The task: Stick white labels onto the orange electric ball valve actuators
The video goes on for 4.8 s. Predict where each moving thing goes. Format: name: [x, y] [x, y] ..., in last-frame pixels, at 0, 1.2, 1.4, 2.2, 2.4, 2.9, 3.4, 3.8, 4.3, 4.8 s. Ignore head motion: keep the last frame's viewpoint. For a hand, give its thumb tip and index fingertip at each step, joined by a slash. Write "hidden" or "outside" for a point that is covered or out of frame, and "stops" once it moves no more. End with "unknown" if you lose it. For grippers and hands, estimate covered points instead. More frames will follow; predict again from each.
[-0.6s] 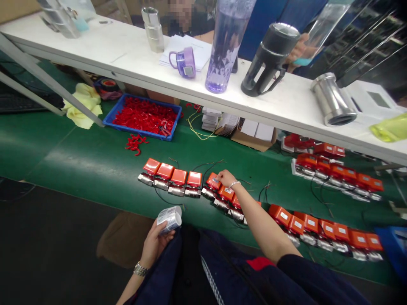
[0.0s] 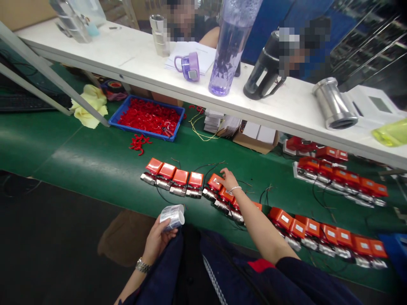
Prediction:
roll of white labels: [173, 217] [162, 217] [162, 215] [164, 224] [165, 223] stops
left hand: [173, 219]/[171, 212] [170, 224]/[169, 209] [169, 223]/[169, 209] [166, 228]/[167, 223] stops
right hand: [219, 175]/[222, 173] [168, 204]/[166, 205] [166, 206]/[166, 207] [196, 176]/[197, 173] stops

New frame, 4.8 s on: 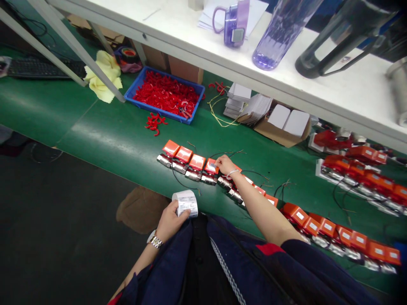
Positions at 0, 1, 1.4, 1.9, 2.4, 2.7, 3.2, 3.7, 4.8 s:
roll of white labels: [186, 203] [179, 191] [170, 191] [159, 196] [161, 192] stops
left hand: [189, 210]/[188, 205] [184, 197]/[182, 191] [176, 194]/[176, 190] [162, 190]/[167, 190] [165, 186]/[168, 188] [166, 183]/[170, 188] [160, 184]/[164, 188] stops

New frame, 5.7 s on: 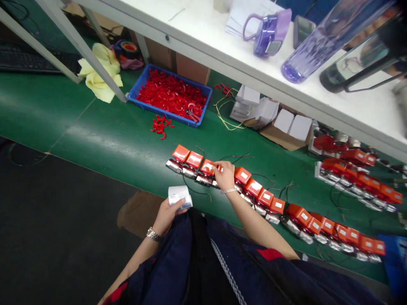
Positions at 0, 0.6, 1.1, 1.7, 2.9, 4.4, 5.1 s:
roll of white labels: [181, 197] [177, 201] [178, 194] [171, 201] [169, 201] [170, 195] [164, 198]
small white label: hidden hidden [177, 195] [196, 158] stops
left hand: [185, 198]/[185, 194] [186, 202]/[184, 204] [183, 202]/[182, 200] [175, 204]/[173, 199] [174, 203]/[172, 200] [173, 191]/[174, 191] [162, 193]/[164, 194]
right hand: [215, 167]/[214, 165] [181, 198]/[183, 199] [182, 192]/[183, 192] [196, 157]/[199, 156] [196, 157]/[199, 159] [180, 194]/[175, 194] [185, 153]/[185, 157]

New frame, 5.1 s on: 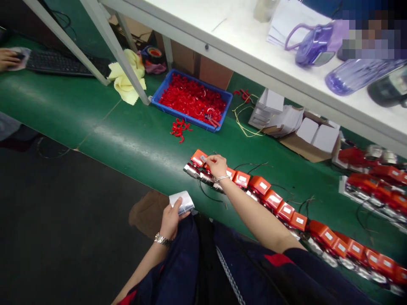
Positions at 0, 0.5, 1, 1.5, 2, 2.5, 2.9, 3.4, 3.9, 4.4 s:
roll of white labels: [182, 202] [175, 203] [176, 201] [175, 201] [173, 199] [199, 151] [226, 141] [224, 144] stops
orange actuator cover: [210, 165] [210, 165] [210, 165] [210, 165] [210, 165] [210, 165] [210, 165] [210, 165] [206, 173] [215, 185]
small white label: [214, 164] [214, 164] [214, 164] [214, 164] [214, 164] [214, 164] [214, 164] [213, 163] [209, 176] [220, 184]
left hand: [182, 198]/[184, 199] [173, 199]/[175, 199] [173, 196]/[176, 196] [173, 196]/[176, 195] [171, 195]/[175, 194] [207, 158]/[203, 151] [231, 146]/[229, 141] [210, 172]/[218, 159] [211, 183]/[211, 170] [235, 205]/[213, 171]
right hand: [205, 158]/[205, 162] [202, 156]/[204, 157] [202, 156]/[202, 158] [203, 156]/[203, 159] [213, 159]/[217, 151] [255, 208]/[256, 203] [265, 229]/[263, 226] [257, 209]/[254, 206] [216, 184]/[223, 169] [227, 203]/[223, 183]

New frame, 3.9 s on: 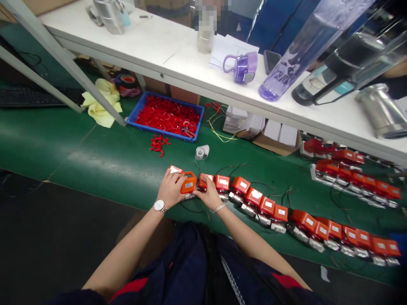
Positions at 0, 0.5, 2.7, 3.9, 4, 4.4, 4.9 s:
orange actuator cover: [188, 183] [191, 192] [199, 202] stops
small white label: [189, 185] [192, 191] [212, 209] [217, 211] stops
left hand: [189, 192]/[188, 178] [200, 207]/[179, 179] [218, 227]/[194, 199] [212, 218]/[197, 206] [212, 218]/[198, 207] [214, 220]/[200, 209] [215, 220]/[200, 210]
right hand: [193, 192]/[200, 176] [192, 206]/[193, 189] [224, 209]/[223, 205] [225, 207]/[226, 208] [226, 207]/[227, 209] [230, 209]/[230, 204] [230, 214]/[229, 212]

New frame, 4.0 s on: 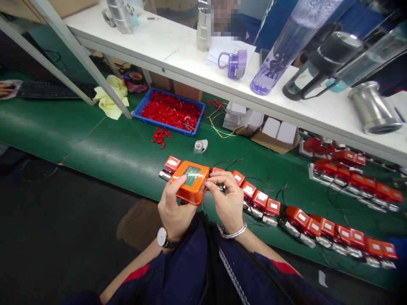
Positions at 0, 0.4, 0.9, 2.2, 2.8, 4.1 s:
orange actuator cover: [191, 182] [192, 183] [191, 185] [196, 185] [197, 185] [200, 191]
small white label: [203, 189] [206, 189] [205, 190] [209, 192] [210, 191] [212, 197]
left hand: [198, 193]/[184, 179] [200, 194]/[186, 180] [200, 195]/[185, 181] [204, 196]/[187, 179] [205, 198]/[190, 179] [213, 206]/[191, 182]
right hand: [208, 181]/[209, 183] [211, 183]/[212, 179] [210, 186]/[210, 184] [212, 186]/[213, 184] [217, 183]/[217, 184] [216, 191]/[219, 189]

